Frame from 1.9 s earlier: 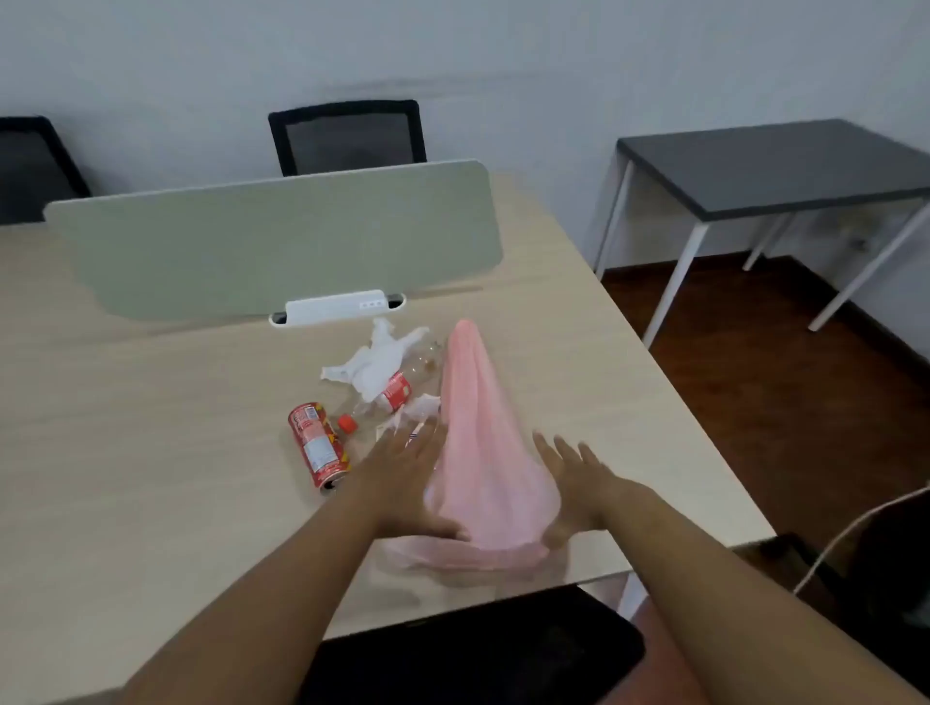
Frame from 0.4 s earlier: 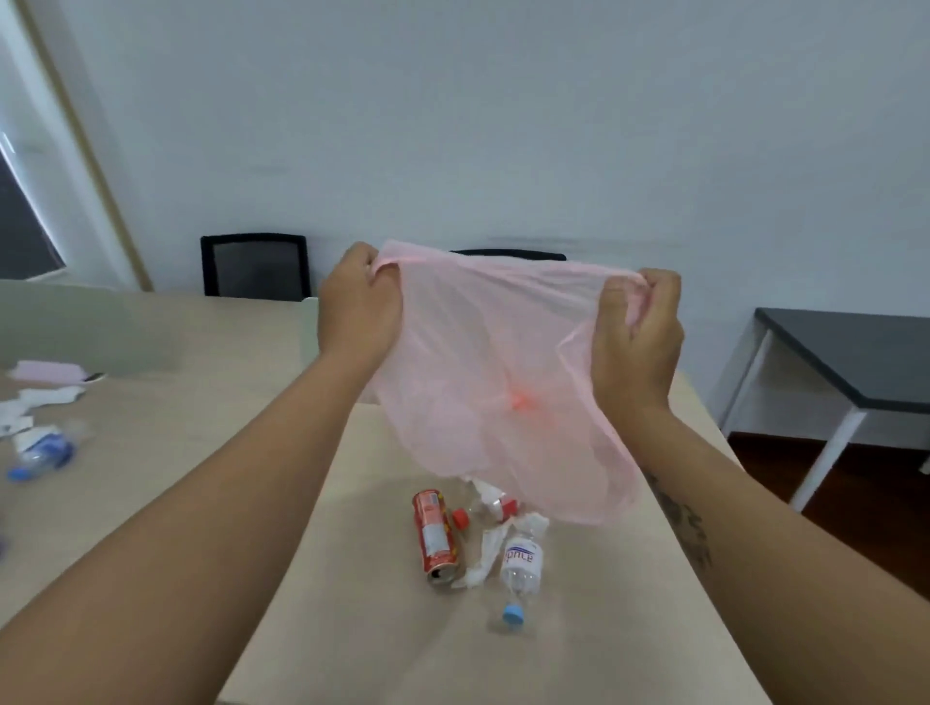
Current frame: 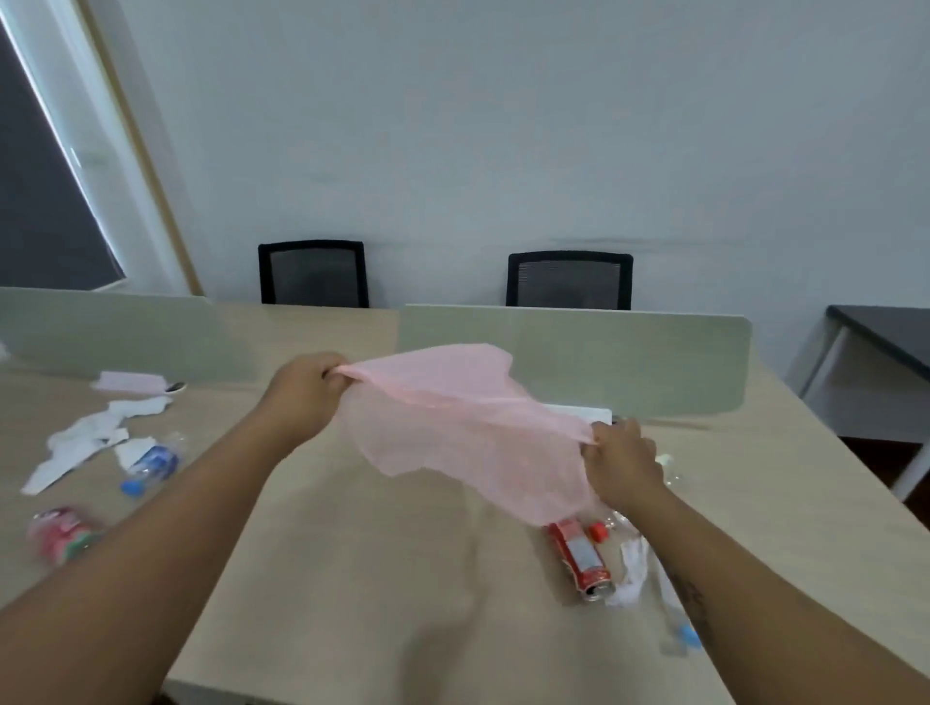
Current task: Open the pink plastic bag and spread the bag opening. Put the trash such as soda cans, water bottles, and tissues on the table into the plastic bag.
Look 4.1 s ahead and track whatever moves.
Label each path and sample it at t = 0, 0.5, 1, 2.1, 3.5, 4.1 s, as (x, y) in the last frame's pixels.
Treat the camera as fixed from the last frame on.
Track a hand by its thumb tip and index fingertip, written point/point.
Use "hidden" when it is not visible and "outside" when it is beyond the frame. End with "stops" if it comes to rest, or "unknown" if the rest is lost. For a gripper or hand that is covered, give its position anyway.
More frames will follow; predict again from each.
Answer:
pink plastic bag: (468, 426) (312, 560) (245, 565) (330, 483) (422, 455) (421, 448)
red soda can: (580, 557) (580, 557) (580, 557) hidden (566, 545) (428, 468)
left hand: (344, 375)/(355, 389) (286, 443)/(283, 467) (235, 461)/(220, 476) (279, 443)/(296, 419) (402, 408)/(385, 424) (389, 397)/(391, 409)
right hand: (589, 442)/(586, 442) (310, 487)/(325, 483) (399, 461)/(384, 460) (440, 415)/(431, 450) (553, 578)/(589, 536) (416, 485)/(446, 467)

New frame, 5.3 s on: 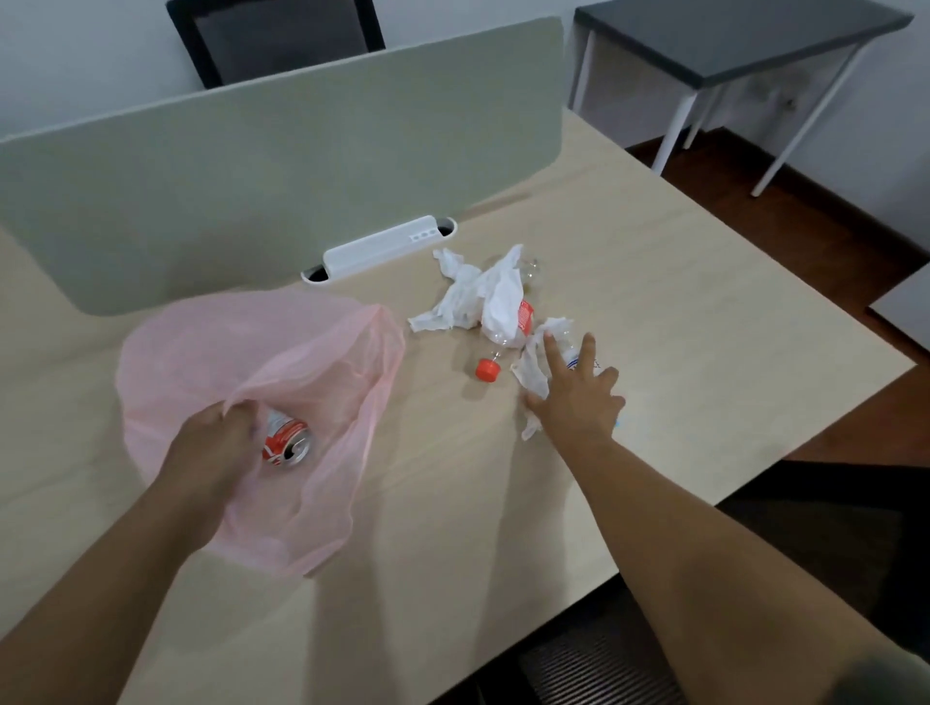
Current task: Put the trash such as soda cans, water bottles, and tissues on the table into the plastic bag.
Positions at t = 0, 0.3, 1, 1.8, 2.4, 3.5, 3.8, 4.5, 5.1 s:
pink plastic bag: (269, 407) (268, 415) (173, 443) (264, 399) (258, 394) (251, 406) (262, 399) (249, 401) (258, 401)
white-label water bottle with tissue strip: (573, 363) (579, 394) (161, 493) hidden hidden hidden hidden hidden hidden
clear cola bottle with red cap: (513, 320) (513, 320) (513, 320) (513, 320) (513, 320) (513, 320) (513, 320) (513, 320) (496, 311)
large crumpled white tissue: (477, 299) (477, 299) (477, 299) (477, 299) (380, 327) (288, 432) stops
small white tissue wad: (557, 330) (557, 330) (557, 330) (557, 330) (557, 330) (557, 330) (534, 307) (283, 417) (304, 407)
left hand: (251, 404)/(264, 421) (244, 390)/(258, 411) (34, 426)/(76, 448) (267, 357)/(294, 378) (232, 330)/(257, 343) (234, 348)/(257, 358) (270, 337)/(289, 352) (159, 315)/(188, 330) (227, 341)/(228, 371)
right hand: (530, 395)/(552, 333) (560, 419)/(573, 353) (167, 484)/(202, 392) (450, 330)/(496, 270) (425, 329)/(413, 337) (421, 384)/(411, 371) (542, 330)/(540, 314) (268, 431)/(254, 345) (458, 309)/(473, 286)

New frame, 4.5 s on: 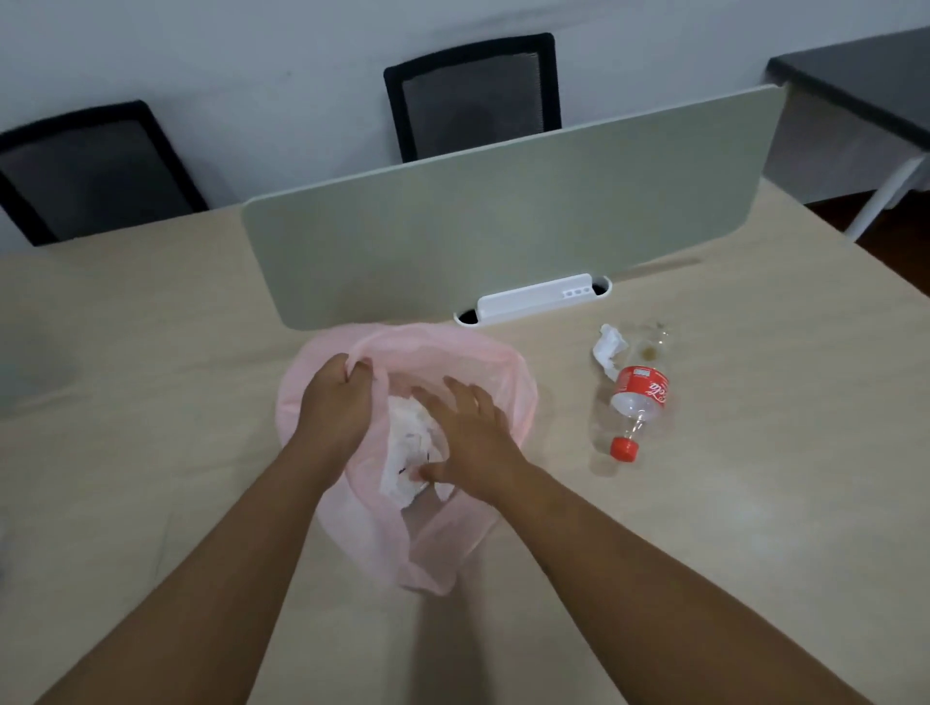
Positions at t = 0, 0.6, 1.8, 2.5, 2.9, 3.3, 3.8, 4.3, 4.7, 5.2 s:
pink plastic bag: (410, 443) (416, 443) (351, 459) (203, 420) (117, 540) (115, 612) (111, 593) (108, 575) (112, 567) (120, 569)
clear cola bottle with red cap: (641, 391) (649, 386) (292, 445) hidden hidden hidden hidden hidden hidden hidden
small white tissue wad: (433, 462) (455, 458) hidden hidden hidden hidden hidden hidden hidden hidden
pink-label bottle with dark blue cap: hidden hidden outside outside outside outside outside (219, 506) (229, 495) (229, 495)
left hand: (357, 354)/(373, 368) (401, 383)/(397, 410) (234, 401)/(250, 418) outside outside outside outside (58, 569)/(93, 549) (19, 528)/(31, 525) outside
right hand: (416, 470)/(418, 386) (607, 376)/(625, 353) (329, 417)/(341, 410) (339, 305)/(349, 312) (118, 421)/(126, 413) (33, 552)/(76, 529) (71, 522)/(110, 509) (155, 487)/(189, 471) (139, 470)/(151, 449) (68, 502)/(85, 482)

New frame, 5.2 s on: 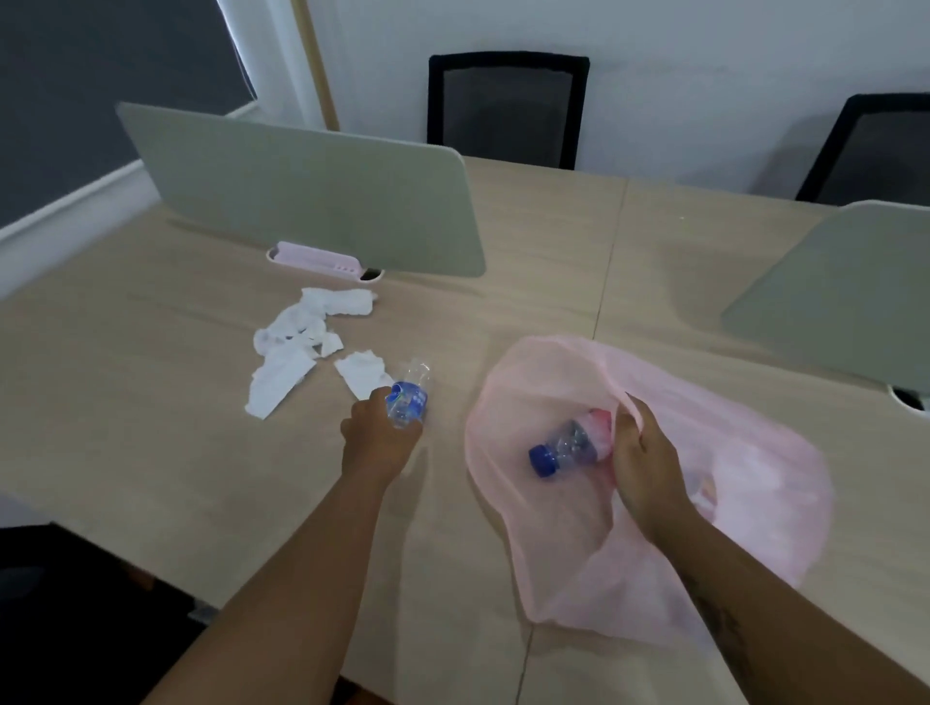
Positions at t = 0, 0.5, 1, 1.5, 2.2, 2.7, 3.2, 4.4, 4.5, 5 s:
pink plastic bag: (639, 487) (621, 483) (623, 472) (519, 434) (515, 430) (549, 430) (548, 425) (518, 399) (523, 400) (519, 393)
small blue-label water bottle: (407, 398) (495, 394) (479, 451) stops
bunch of white tissues: (298, 374) (298, 374) (298, 374) (314, 377) (350, 374) (540, 424) (498, 408) stops
pair of white tissue pieces: (314, 313) (314, 313) (314, 313) (314, 313) (314, 313) (314, 313) (314, 313) (426, 304) (456, 309) (472, 344)
left hand: (418, 419)/(388, 393) (482, 395)/(466, 380) (489, 380)/(485, 375) (364, 368)/(312, 330) (352, 354)/(346, 353) (545, 381)/(542, 368) (364, 380)/(340, 355) (428, 303)/(423, 313) (461, 307)/(466, 317) (453, 325)/(428, 328)
right hand: (624, 408)/(610, 393) (653, 405)/(644, 395) (656, 385)/(649, 377) (487, 364)/(484, 356) (507, 354)/(507, 351) (620, 352)/(610, 344) (535, 334)/(534, 322) (535, 322)/(532, 317) (545, 321)/(544, 318) (633, 313)/(624, 298)

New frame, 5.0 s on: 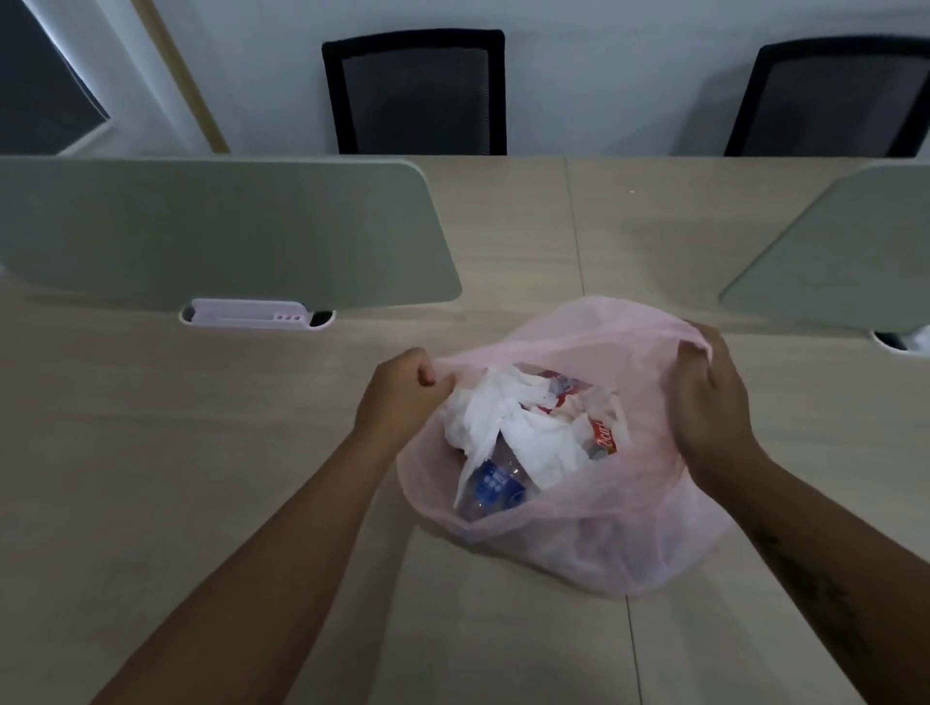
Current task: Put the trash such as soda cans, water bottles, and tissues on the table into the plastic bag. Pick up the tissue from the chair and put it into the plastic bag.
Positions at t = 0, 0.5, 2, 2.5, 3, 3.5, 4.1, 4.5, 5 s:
pink plastic bag: (570, 448) (593, 371) (476, 562) (409, 574) (248, 540) (140, 574) (134, 571) (131, 573) (133, 580)
left hand: (459, 375)/(429, 385) (422, 269)/(434, 302) outside outside outside outside outside outside outside
right hand: (696, 337)/(672, 316) (762, 276)/(746, 291) outside outside/(295, 675) (154, 685)/(152, 638) (125, 702)/(130, 641) stops

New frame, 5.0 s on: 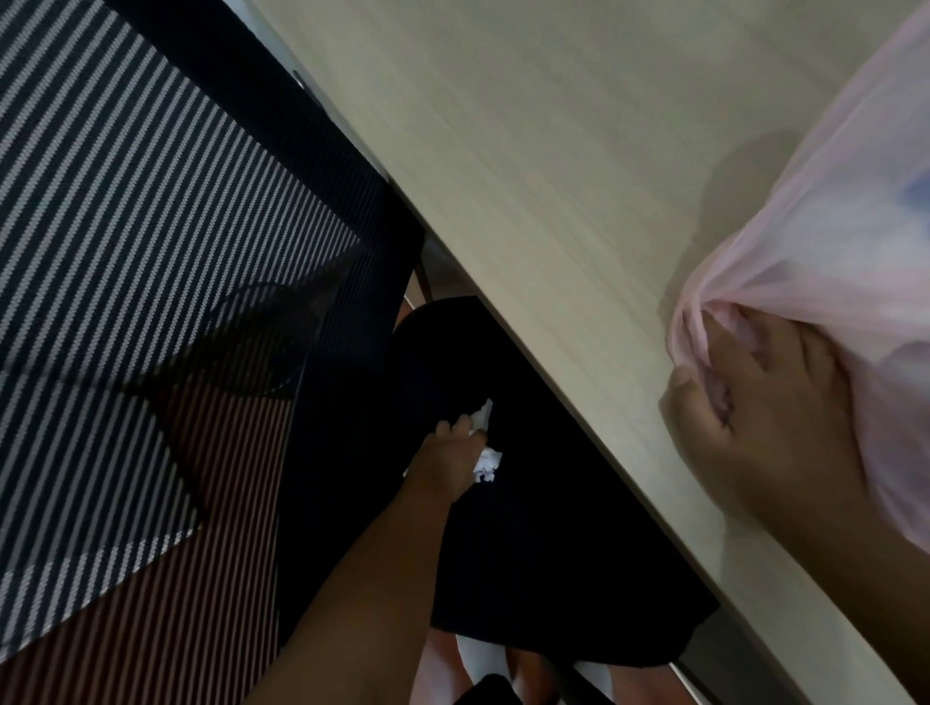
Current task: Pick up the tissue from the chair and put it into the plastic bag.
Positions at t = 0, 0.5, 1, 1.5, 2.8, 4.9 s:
pink plastic bag: (843, 262) outside outside hidden hidden hidden
crumpled white tissue clump: (478, 451) (475, 447) (618, 544) outside hidden hidden
left hand: (470, 470)/(478, 434) (487, 448)/(477, 401) (579, 440)/(584, 448) outside unknown
right hand: (689, 379)/(705, 318) (726, 373)/(708, 336) outside unknown

